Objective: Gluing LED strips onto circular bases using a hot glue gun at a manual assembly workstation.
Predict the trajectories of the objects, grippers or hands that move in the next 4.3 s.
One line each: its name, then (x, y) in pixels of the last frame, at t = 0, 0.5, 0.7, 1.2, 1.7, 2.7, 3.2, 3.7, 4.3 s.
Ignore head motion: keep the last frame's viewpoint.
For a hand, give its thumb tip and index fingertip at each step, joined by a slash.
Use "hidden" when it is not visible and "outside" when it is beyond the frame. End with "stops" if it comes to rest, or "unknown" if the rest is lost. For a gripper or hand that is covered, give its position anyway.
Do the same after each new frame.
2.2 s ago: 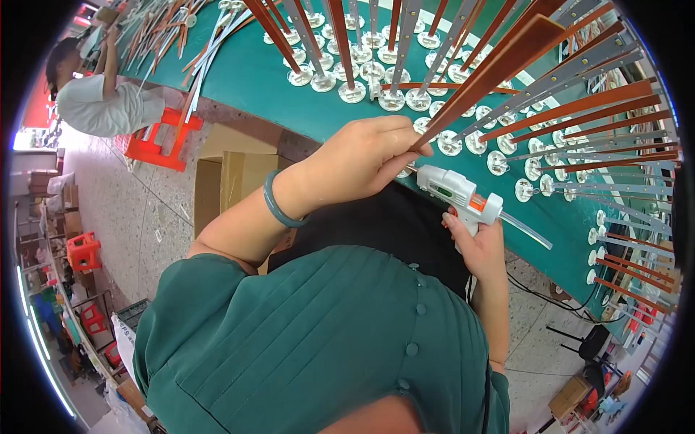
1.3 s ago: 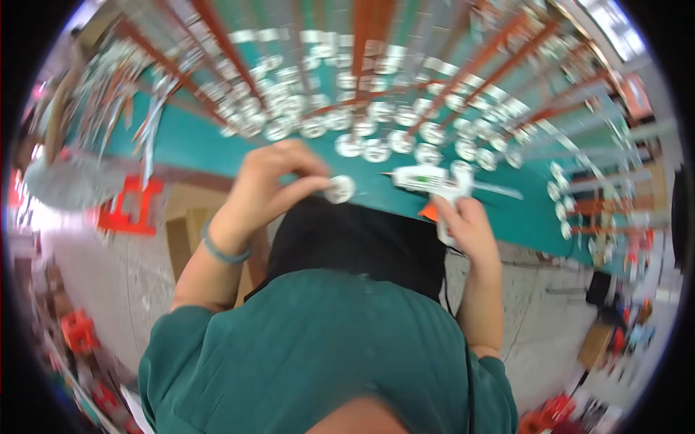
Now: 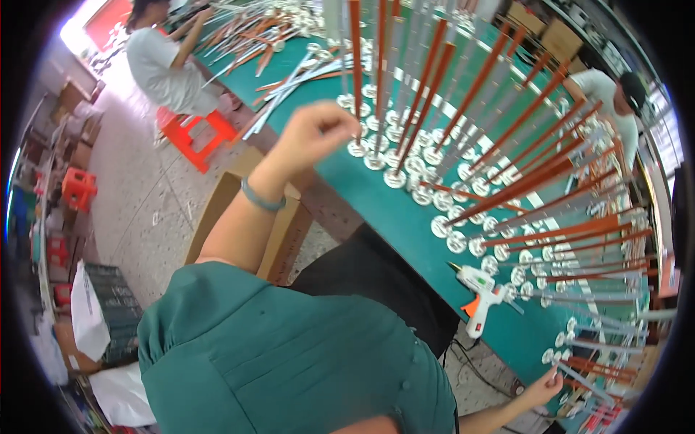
white hot glue gun: (482, 293) (484, 293) (484, 290) (509, 292) (514, 296) (494, 298) (482, 299) (457, 289) (456, 283)
LED strip with round base: (277, 92) (306, 74) (307, 78) (249, 22) (239, 150) (506, 226) (496, 184) (493, 220) (491, 201)
left hand: (352, 131)/(353, 129) (303, 76)/(298, 71) (309, 66)/(314, 58) (255, 56)/(267, 38) (249, 115)/(243, 111) (450, 256)/(447, 244) (421, 247)/(424, 240) stops
right hand: (554, 368)/(558, 372) (485, 324)/(501, 320) (476, 319)/(498, 310) (496, 314)/(506, 306) (495, 317)/(500, 312) (491, 326)/(492, 325) (458, 319)/(472, 297) (440, 308)/(441, 300) (437, 301)/(444, 297)

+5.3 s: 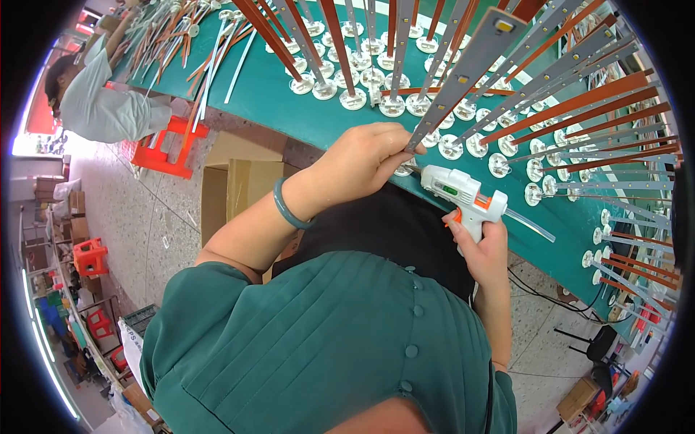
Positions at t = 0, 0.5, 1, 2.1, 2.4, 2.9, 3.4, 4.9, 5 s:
white hot glue gun: (464, 195) (461, 191) (465, 191) (525, 214) stops
LED strip with round base: (454, 89) (445, 85) (437, 82) (379, 91) (380, 90) (377, 92) (498, 235) hidden hidden
LED strip with round base: hidden hidden hidden hidden hidden hidden hidden (250, 57) (230, 45)
right hand: (455, 223)/(456, 209) (452, 217)/(455, 207) (455, 216)/(461, 207) (454, 235)/(474, 223) (463, 228)/(477, 223) (470, 230)/(480, 228) (529, 259)/(542, 255) (527, 240)/(543, 232) (523, 241)/(542, 230)

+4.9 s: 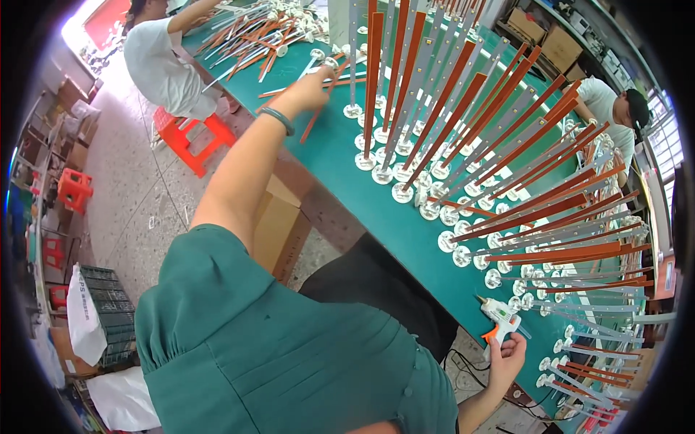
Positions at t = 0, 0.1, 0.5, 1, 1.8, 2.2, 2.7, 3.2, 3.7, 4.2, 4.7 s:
white hot glue gun: (502, 319) (502, 318) (497, 325) (491, 326) (451, 318) (455, 317) (467, 322) (496, 334) (473, 328) (490, 330) (486, 320)
LED strip with round base: (319, 106) (311, 88) (251, 60) (418, 226) (502, 237) (495, 240) (495, 233) (482, 218) (501, 240) (471, 248) (498, 254)
left hand: (324, 92)/(329, 79) (320, 72)/(329, 67) (246, 55)/(253, 47) (429, 236)/(435, 237) (438, 267)/(444, 264) (442, 266)/(447, 264) (442, 263)/(446, 262) (444, 264)/(444, 262) (448, 278)/(444, 274) (461, 310)/(471, 310) (465, 314)/(470, 311)
right hand: (496, 339)/(511, 335) (492, 340)/(511, 333) (494, 346)/(509, 341) (482, 348)/(492, 323) (443, 328)/(447, 324) (445, 326)/(452, 314) (456, 330)/(462, 314) (486, 341)/(490, 331) (469, 340)/(475, 319) (454, 326)/(484, 316) (461, 321)/(488, 317)

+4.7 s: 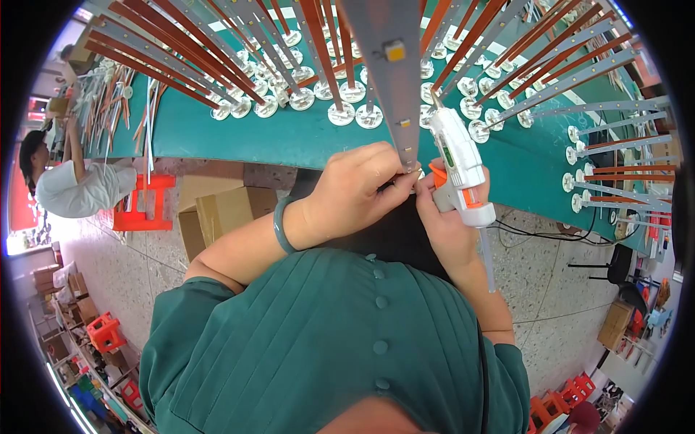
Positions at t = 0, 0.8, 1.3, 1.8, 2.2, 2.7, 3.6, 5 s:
white hot glue gun: (460, 168) (483, 180) (437, 190) (429, 185) (431, 186) (433, 187) (427, 179) (472, 167)
LED strip with round base: (399, 87) (386, 57) (411, 67) (413, 62) (414, 70) (395, 63) (354, 48) (665, 270)
left hand: (407, 177)/(408, 169) (382, 156)/(386, 151) (377, 153)/(375, 145) (374, 151)/(377, 145) (372, 151)/(380, 146) (367, 153)/(380, 145) (361, 150)/(382, 139) (443, 214)/(502, 162)
right hand: (420, 185)/(447, 163) (456, 189)/(458, 169) (425, 206)/(438, 208) (418, 198)/(435, 202) unknown

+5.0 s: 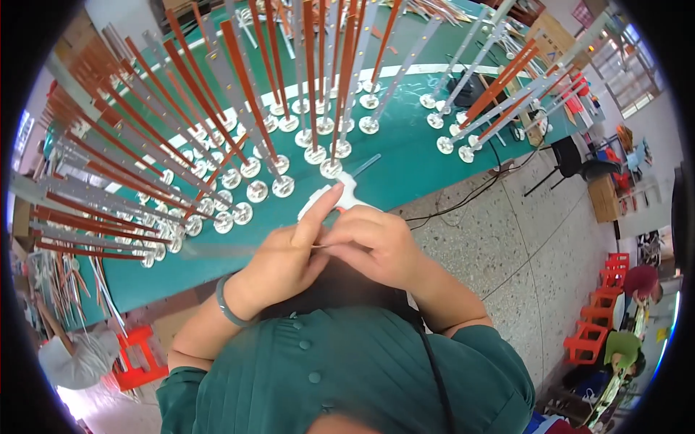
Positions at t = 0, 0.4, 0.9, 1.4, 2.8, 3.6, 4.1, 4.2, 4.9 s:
white hot glue gun: (339, 197) (339, 197) (339, 197) (339, 197) (353, 212) (313, 232) stops
LED strip with round base: (277, 248) (567, 144) (545, 107) hidden (491, 128) stops
LED strip with round base: hidden hidden (85, 320) (104, 270) (192, 184) (208, 183) stops
left hand: (324, 255)/(333, 190) (291, 256)/(290, 208) (199, 273)/(191, 256) (105, 271)/(101, 277) (238, 236)/(230, 230) (245, 232)/(236, 233) (245, 229)/(235, 232) (245, 229)/(235, 232) (246, 233)/(242, 230)
right hand: (336, 251)/(330, 235) (545, 148)/(543, 150) (520, 117)/(523, 113) (513, 143)/(521, 141) (357, 235)/(350, 226) (318, 249)/(312, 234) (316, 250)/(310, 234) (316, 250)/(310, 234) (312, 250)/(315, 239)

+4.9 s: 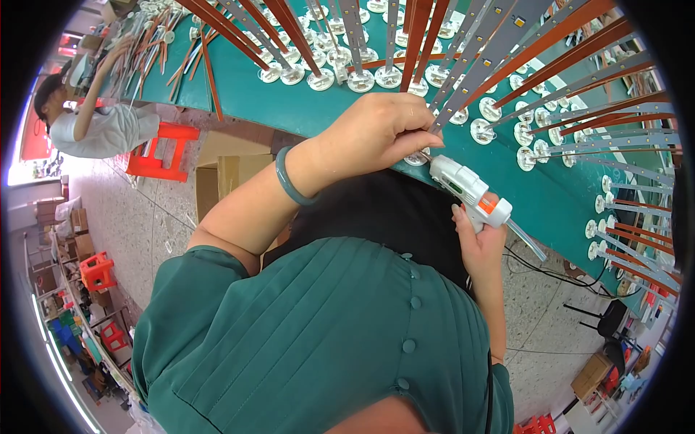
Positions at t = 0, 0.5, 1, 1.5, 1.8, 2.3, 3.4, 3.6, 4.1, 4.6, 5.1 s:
white hot glue gun: (470, 193) (483, 197) (474, 191) (476, 189) (512, 199) (530, 198) (530, 198) (530, 198) (530, 198) (532, 195) (545, 198)
LED strip with round base: (478, 72) (486, 71) (510, 92) (508, 80) (430, 65) (490, 94) (648, 266) (652, 200) (638, 171) stops
LED strip with round base: (211, 76) (211, 76) (211, 76) (211, 76) (211, 76) (211, 76) (211, 76) (211, 76) (211, 76) (211, 76) (205, 35)
left hand: (433, 143)/(430, 136) (430, 143)/(434, 139) (430, 141)/(450, 134) (430, 140)/(449, 133) (424, 142)/(427, 134) (457, 157)/(458, 148) (489, 220)/(517, 206) (432, 173)/(451, 159) (359, 121)/(371, 104) (189, 59)/(189, 56) (197, 31)/(204, 23)
right hand: (456, 207)/(465, 201) (467, 216)/(473, 202) (463, 207)/(469, 194) (464, 205)/(471, 195) (505, 211)/(501, 203) (507, 212)/(521, 215) (585, 227)/(592, 221) (625, 179)/(625, 179) (616, 160)/(623, 155) (532, 222)/(548, 215) (538, 223)/(547, 213)

